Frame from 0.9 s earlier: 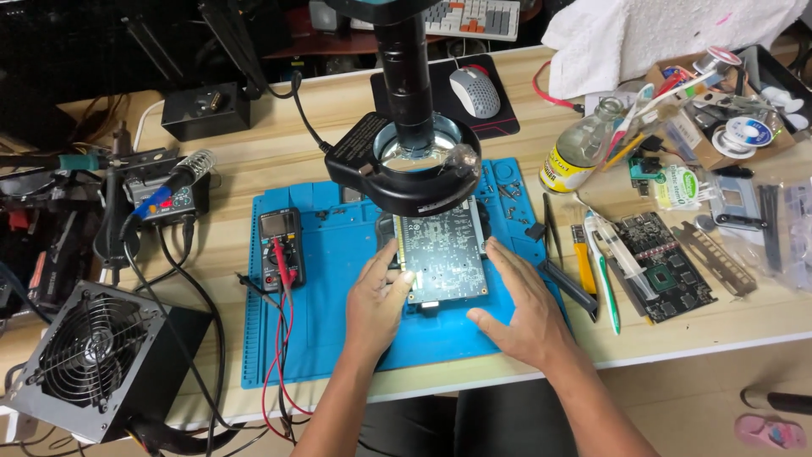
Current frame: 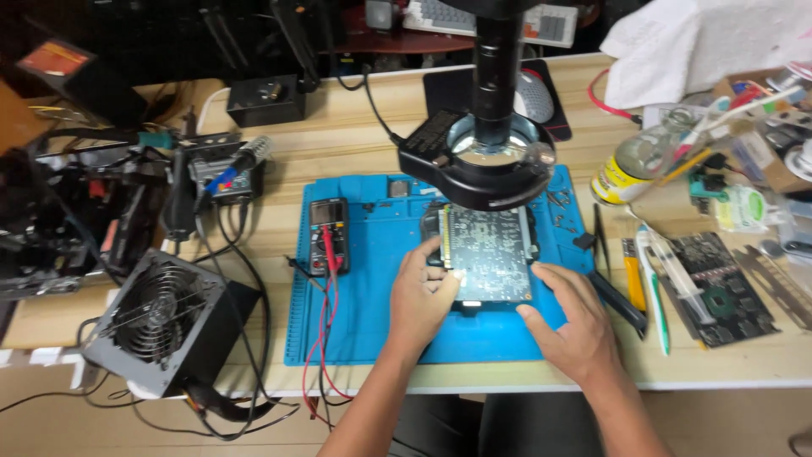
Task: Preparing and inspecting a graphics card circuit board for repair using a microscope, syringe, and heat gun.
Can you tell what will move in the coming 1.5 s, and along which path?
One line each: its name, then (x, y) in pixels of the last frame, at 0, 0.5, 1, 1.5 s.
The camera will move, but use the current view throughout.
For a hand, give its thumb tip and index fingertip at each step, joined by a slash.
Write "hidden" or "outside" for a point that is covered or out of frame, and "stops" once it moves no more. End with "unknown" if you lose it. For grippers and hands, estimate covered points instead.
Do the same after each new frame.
black heat gun handpiece: (180, 201) (180, 201) (180, 201) (145, 175)
left hand: (459, 272)/(441, 236) (329, 301)/(330, 272) (157, 208)/(139, 207) (158, 190)/(144, 202)

